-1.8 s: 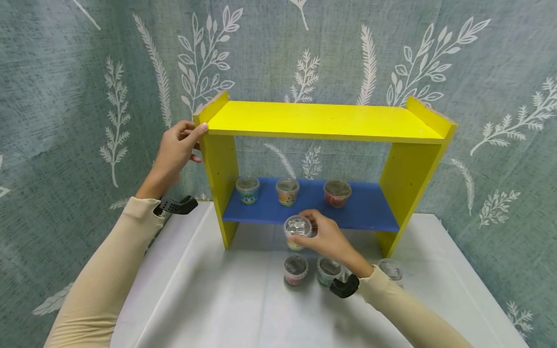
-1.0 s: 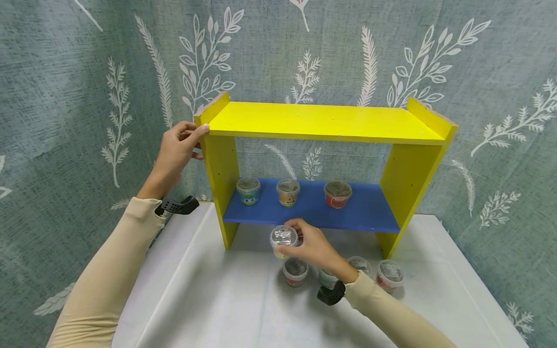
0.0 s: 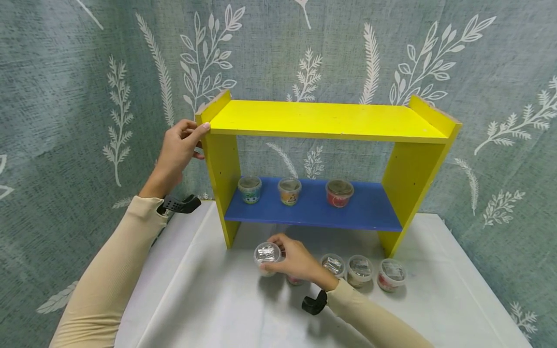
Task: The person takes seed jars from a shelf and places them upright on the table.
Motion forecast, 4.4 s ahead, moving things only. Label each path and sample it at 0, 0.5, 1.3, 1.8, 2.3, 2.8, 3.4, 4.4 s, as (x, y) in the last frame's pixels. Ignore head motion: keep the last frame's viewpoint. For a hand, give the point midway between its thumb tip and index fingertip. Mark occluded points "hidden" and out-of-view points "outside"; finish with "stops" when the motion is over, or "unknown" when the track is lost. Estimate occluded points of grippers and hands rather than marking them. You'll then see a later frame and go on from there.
right hand: (258, 253) (253, 256) (249, 262) (256, 257) (274, 236) (297, 216) (324, 193) (333, 184)

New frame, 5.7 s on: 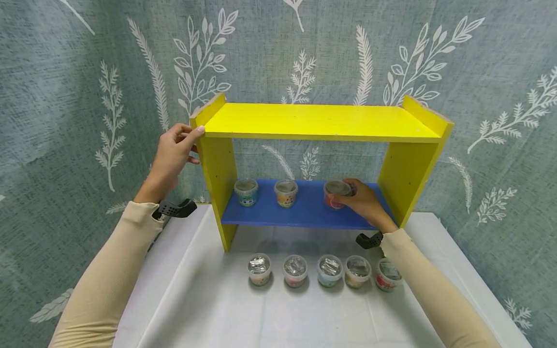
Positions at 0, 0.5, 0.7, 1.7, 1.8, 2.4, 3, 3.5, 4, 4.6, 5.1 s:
wide seed jar with red label: (337, 194) (340, 200) (341, 202) (349, 216) (349, 218) (352, 235) (357, 253) (362, 273) (364, 289) (362, 298) (361, 300)
right hand: (330, 186) (332, 192) (334, 194) (342, 210) (342, 212) (344, 229) (350, 246) (355, 266) (357, 280) (355, 291) (351, 295)

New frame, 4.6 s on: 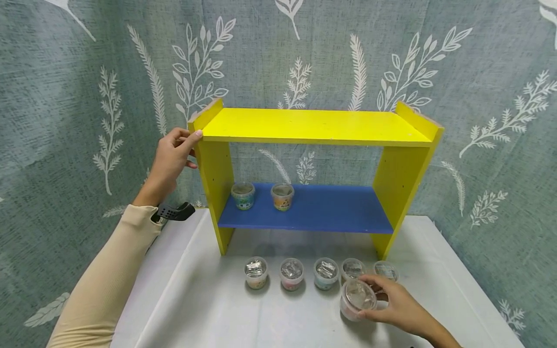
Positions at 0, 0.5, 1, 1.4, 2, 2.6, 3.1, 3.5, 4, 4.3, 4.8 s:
right hand: (351, 293) (347, 297) (346, 297) (347, 296) (354, 276) (343, 248) (332, 230) (319, 216) (304, 207) (296, 202) (284, 195)

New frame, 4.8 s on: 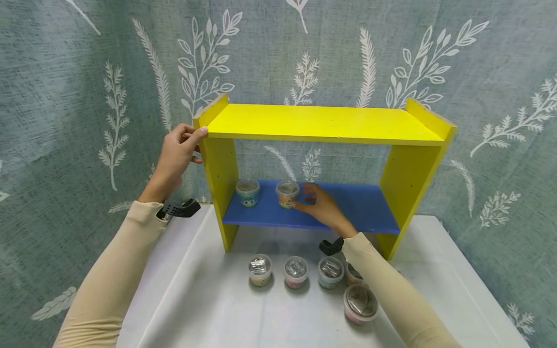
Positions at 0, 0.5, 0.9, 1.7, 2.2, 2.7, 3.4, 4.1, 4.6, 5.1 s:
small seed jar with orange label: (287, 194) (287, 195) (288, 194) (288, 194) (291, 196) (297, 200) (305, 208) (312, 219) (317, 228) (321, 244)
right hand: (290, 193) (284, 190) (282, 189) (281, 188) (284, 189) (289, 193) (296, 202) (303, 214) (310, 223) (313, 239)

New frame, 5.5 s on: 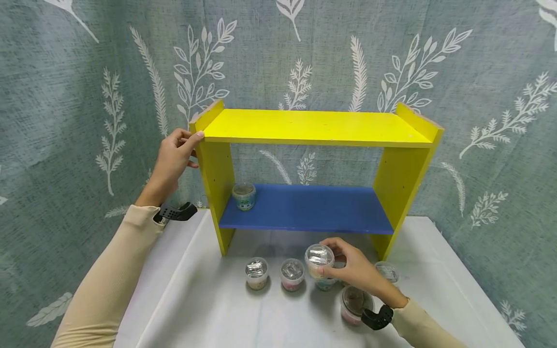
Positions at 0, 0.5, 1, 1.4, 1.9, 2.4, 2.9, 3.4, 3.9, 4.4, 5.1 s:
small seed jar with orange label: (319, 261) (327, 278) (322, 290) (323, 298) stops
right hand: (312, 255) (319, 273) (314, 284) (314, 294) (315, 296) (316, 296) (321, 289) (322, 272) (312, 253) (293, 239) (278, 222)

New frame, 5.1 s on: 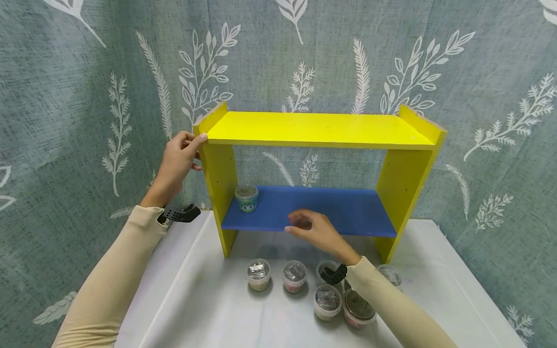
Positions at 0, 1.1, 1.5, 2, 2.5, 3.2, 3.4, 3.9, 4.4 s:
right hand: (280, 223) (255, 197) (250, 191) (247, 189) (242, 188) (238, 190) (238, 191) (241, 191) (246, 193)

